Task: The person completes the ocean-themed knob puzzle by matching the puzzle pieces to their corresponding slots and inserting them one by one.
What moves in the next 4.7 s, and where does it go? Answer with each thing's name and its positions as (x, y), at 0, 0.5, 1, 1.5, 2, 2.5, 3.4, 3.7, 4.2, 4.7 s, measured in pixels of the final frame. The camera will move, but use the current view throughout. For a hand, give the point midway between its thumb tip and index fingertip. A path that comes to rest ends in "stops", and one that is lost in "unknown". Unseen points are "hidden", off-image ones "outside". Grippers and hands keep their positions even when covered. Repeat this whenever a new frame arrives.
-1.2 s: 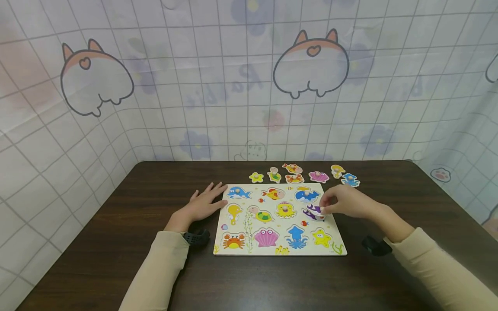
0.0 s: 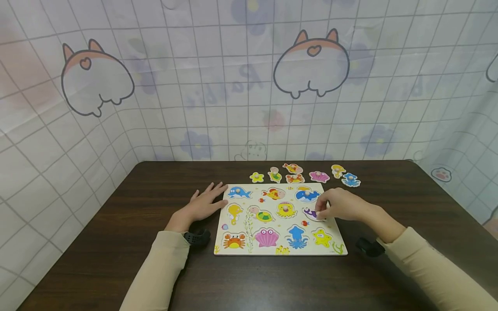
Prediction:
right hand: (313, 215) (313, 214) (312, 215) (312, 215) (314, 208) (325, 176) (345, 171) (346, 175) (346, 178) (345, 179)

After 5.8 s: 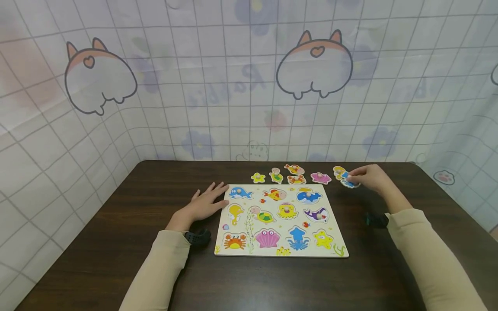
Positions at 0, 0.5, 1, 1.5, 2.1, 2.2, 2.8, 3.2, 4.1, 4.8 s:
blue squid puzzle piece: (349, 180) (340, 184) (329, 189) (319, 196) (310, 206) (308, 208) (301, 228) (299, 237) stops
right hand: (344, 177) (335, 180) (324, 187) (317, 194) (307, 203) (305, 205) (298, 223) (295, 231) stops

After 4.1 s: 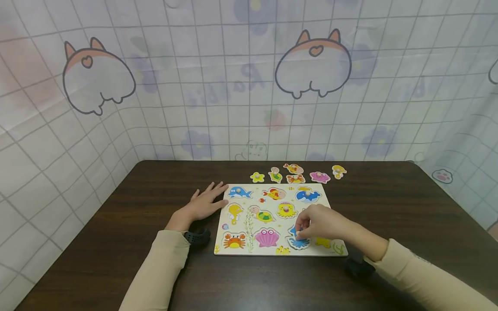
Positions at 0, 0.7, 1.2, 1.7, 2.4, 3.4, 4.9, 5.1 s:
right hand: (294, 233) (293, 233) (293, 234) (294, 229) (319, 178) (335, 168) (333, 173) (334, 174)

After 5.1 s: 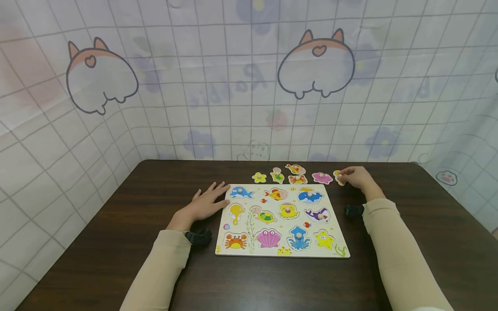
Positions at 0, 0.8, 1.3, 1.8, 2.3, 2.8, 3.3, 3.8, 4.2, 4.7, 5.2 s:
yellow seahorse puzzle piece: (339, 177) (343, 176) (336, 174) (323, 177) (305, 183) (285, 191) (268, 197) (250, 204) (240, 209) (235, 213) (234, 214)
right hand: (336, 175) (339, 174) (332, 171) (319, 176) (301, 182) (282, 191) (265, 196) (249, 202) (240, 206) (235, 209) (234, 210)

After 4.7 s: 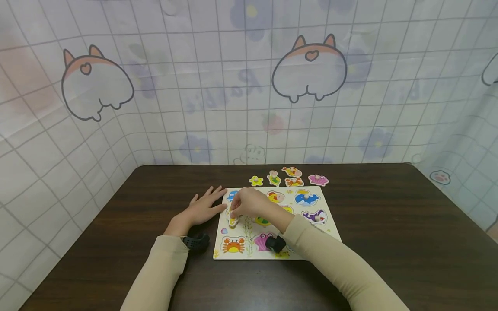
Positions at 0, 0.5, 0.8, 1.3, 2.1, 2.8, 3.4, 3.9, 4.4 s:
right hand: (232, 212) (231, 214) (231, 215) (232, 214) (253, 192) (288, 171) (312, 171) (314, 176) (314, 176)

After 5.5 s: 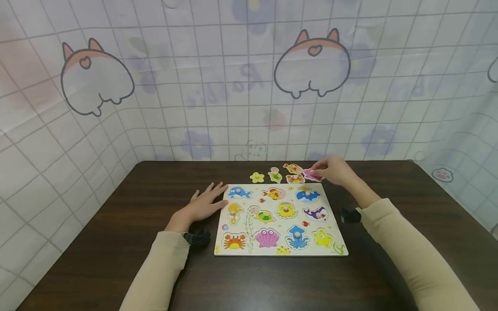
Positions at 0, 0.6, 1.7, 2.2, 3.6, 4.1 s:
pink shell puzzle piece: (313, 175) (300, 187) (278, 217) (272, 230) (266, 238) (266, 238)
right hand: (308, 172) (295, 184) (275, 213) (270, 225) (263, 234) (261, 233)

